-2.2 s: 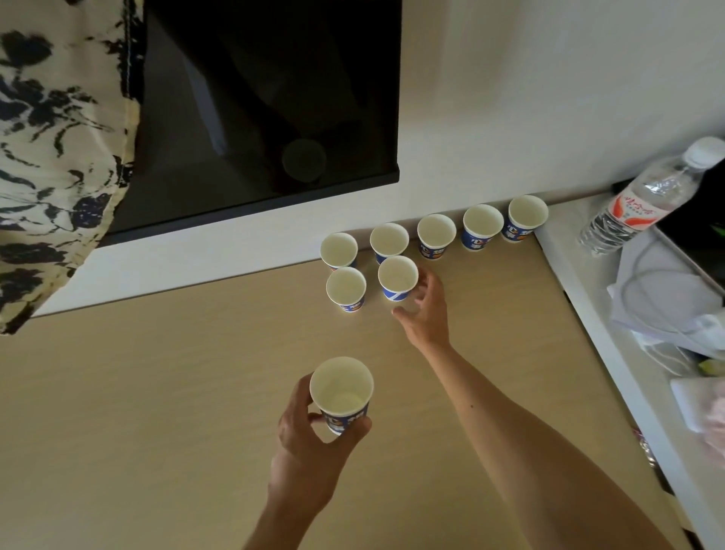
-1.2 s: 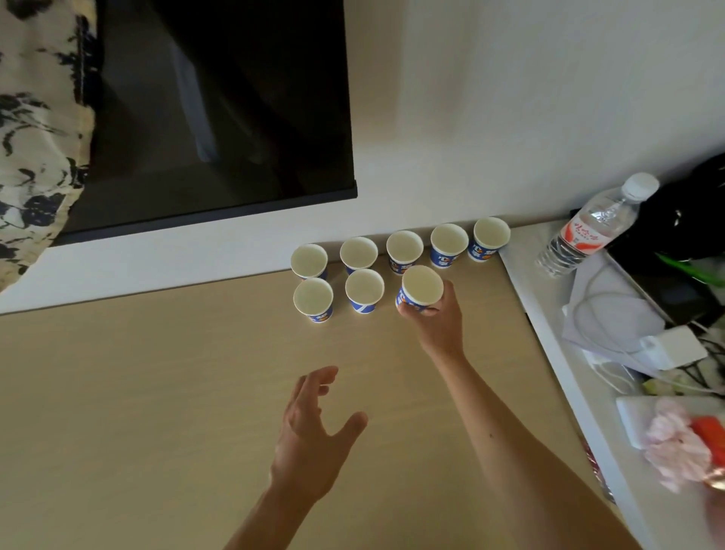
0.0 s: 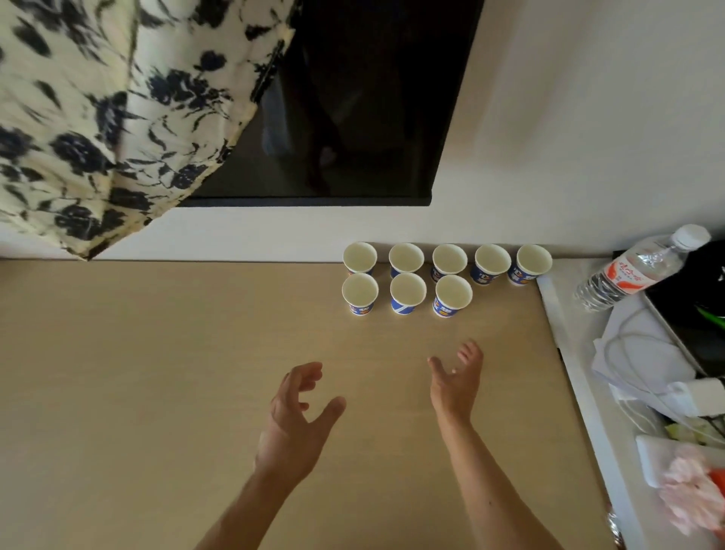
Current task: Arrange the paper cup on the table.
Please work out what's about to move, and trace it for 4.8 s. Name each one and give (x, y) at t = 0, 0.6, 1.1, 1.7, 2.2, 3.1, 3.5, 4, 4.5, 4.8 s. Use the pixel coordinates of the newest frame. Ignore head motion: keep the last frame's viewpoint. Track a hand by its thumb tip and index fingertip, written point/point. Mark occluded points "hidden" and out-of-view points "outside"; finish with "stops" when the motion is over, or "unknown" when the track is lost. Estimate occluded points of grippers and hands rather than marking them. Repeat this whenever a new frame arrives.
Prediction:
blue and white paper cup: hidden outside outside outside outside outside outside outside outside (83, 548)
left hand: (341, 401)/(323, 369) (41, 544)/(24, 516) outside outside outside outside outside outside outside outside/(80, 540)
right hand: (431, 361)/(463, 344) (154, 465)/(177, 419) outside outside outside outside outside outside outside outside

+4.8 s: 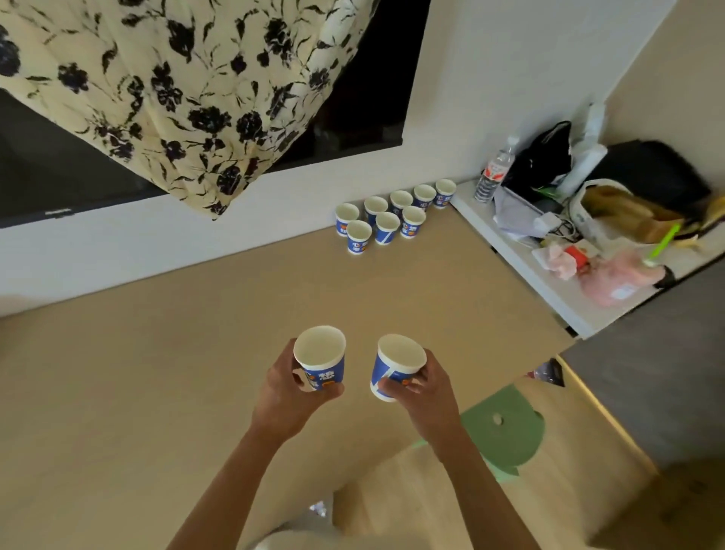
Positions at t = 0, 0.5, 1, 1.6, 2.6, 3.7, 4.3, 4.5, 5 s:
blue and white paper cup: (397, 365) (436, 301) (452, 243) (432, 223) (426, 222) stops
blue and white paper cup: (321, 357) (381, 290) (433, 246) (454, 234) (459, 226) (464, 206) (462, 198) (463, 197) (467, 194)
left hand: (340, 390)/(323, 345) (394, 319)/(372, 287) (443, 274)/(422, 248) (462, 269)/(441, 245) (461, 263)/(438, 241) (456, 262)/(447, 244) (447, 265)/(441, 248) (445, 265)/(438, 249) (413, 275)/(400, 266)
right hand: (381, 386)/(394, 355) (425, 308)/(440, 288) (451, 246)/(460, 233) (434, 227)/(441, 215) (447, 227)/(452, 215) (451, 222)/(465, 214) (454, 217)/(463, 210) (454, 218)/(463, 211) (444, 255)/(451, 244)

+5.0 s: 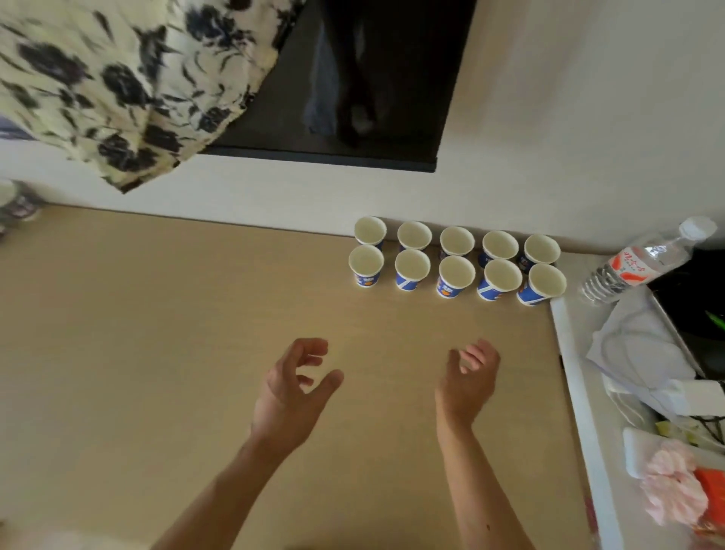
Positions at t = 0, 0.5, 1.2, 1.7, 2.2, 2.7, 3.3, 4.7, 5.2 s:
blue and white paper cup: hidden outside outside outside outside outside outside outside (207, 457)
blue and white paper cup: hidden outside outside outside outside outside outside outside (45, 428)
left hand: (338, 373)/(328, 351) outside outside outside outside outside outside outside (63, 475)/(97, 397)
right hand: (451, 353)/(475, 343) (159, 419)/(180, 386) outside outside outside outside/(18, 231) outside outside/(66, 533) (180, 461)/(242, 444)

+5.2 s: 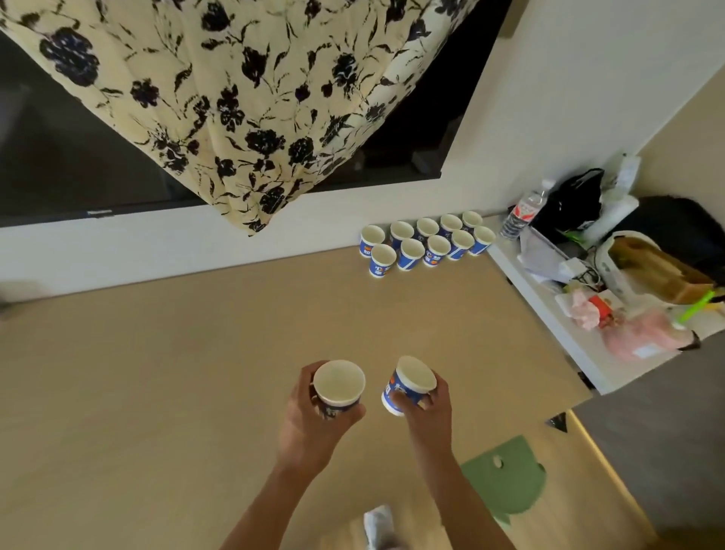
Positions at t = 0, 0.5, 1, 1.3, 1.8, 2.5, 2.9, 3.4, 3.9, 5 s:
blue and white paper cup: (408, 384) (412, 305) (395, 287) (389, 282) stops
blue and white paper cup: (339, 388) (388, 335) (413, 327) (423, 313) (435, 302) (450, 273) (432, 272) (432, 269) (431, 270) hidden
left hand: (362, 413)/(335, 370) (404, 353)/(376, 325) (425, 346)/(399, 320) (432, 335)/(409, 307) (441, 323)/(415, 299) (455, 316)/(419, 291) (435, 332)/(410, 314) (432, 340)/(410, 323) (409, 349)/(380, 337) outside
right hand: (391, 398)/(416, 372) (406, 317)/(414, 297) (392, 299)/(401, 281) (388, 294)/(395, 279) (427, 315)/(422, 291) (433, 294)/(443, 275) (416, 290)/(429, 276) (414, 286)/(427, 268) (426, 327)/(439, 308) (192, 468)/(199, 418)

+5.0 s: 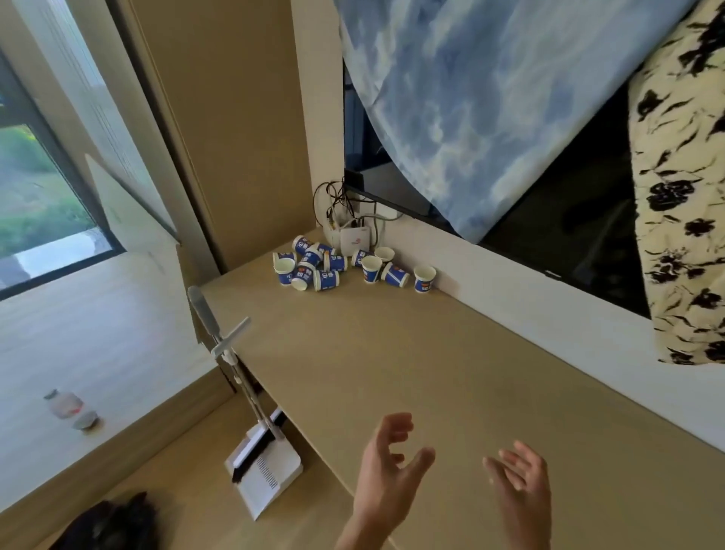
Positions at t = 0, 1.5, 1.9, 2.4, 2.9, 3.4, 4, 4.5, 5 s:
blue and white paper cup: (372, 269) (372, 269) (372, 272) (372, 288) (393, 294) (457, 374) outside outside outside
blue and white paper cup: (326, 279) (340, 293) (344, 304) (341, 308) (345, 294) (379, 356) (521, 471) outside outside
left hand: (430, 449)/(415, 419) (339, 297)/(342, 282) (342, 308)/(341, 291) (348, 317)/(339, 293) (354, 304)/(345, 287) (392, 374)/(383, 351) (534, 514)/(523, 461) outside/(634, 549) outside
right hand: (484, 465)/(508, 442) (375, 277)/(377, 262) (375, 280)/(374, 277) (364, 296)/(375, 274) (380, 297)/(401, 283) (443, 373)/(471, 363) outside outside outside

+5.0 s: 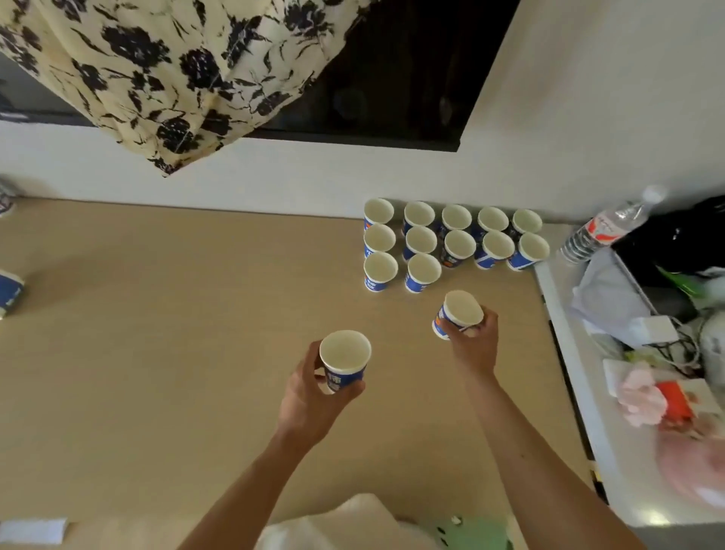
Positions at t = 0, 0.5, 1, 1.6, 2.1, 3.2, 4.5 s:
blue and white paper cup: (457, 314) (462, 281) (462, 275) (462, 275) (462, 275) (462, 275) hidden
blue and white paper cup: (344, 359) (382, 352) (387, 360) (440, 336) (517, 298) (501, 276) hidden
blue and white paper cup: (8, 293) (8, 293) (8, 293) (8, 293) (8, 293) (8, 293) (201, 265)
left hand: (362, 386)/(341, 348) (396, 379)/(378, 342) (403, 385)/(381, 348) (450, 362)/(425, 324) (459, 368)/(442, 327) (393, 360)/(374, 334) outside
right hand: (438, 321)/(469, 309) (443, 292)/(468, 278) (444, 286)/(470, 269) (455, 353)/(445, 323) (500, 304)/(520, 291) (478, 313)/(509, 297) (96, 275)/(131, 245)

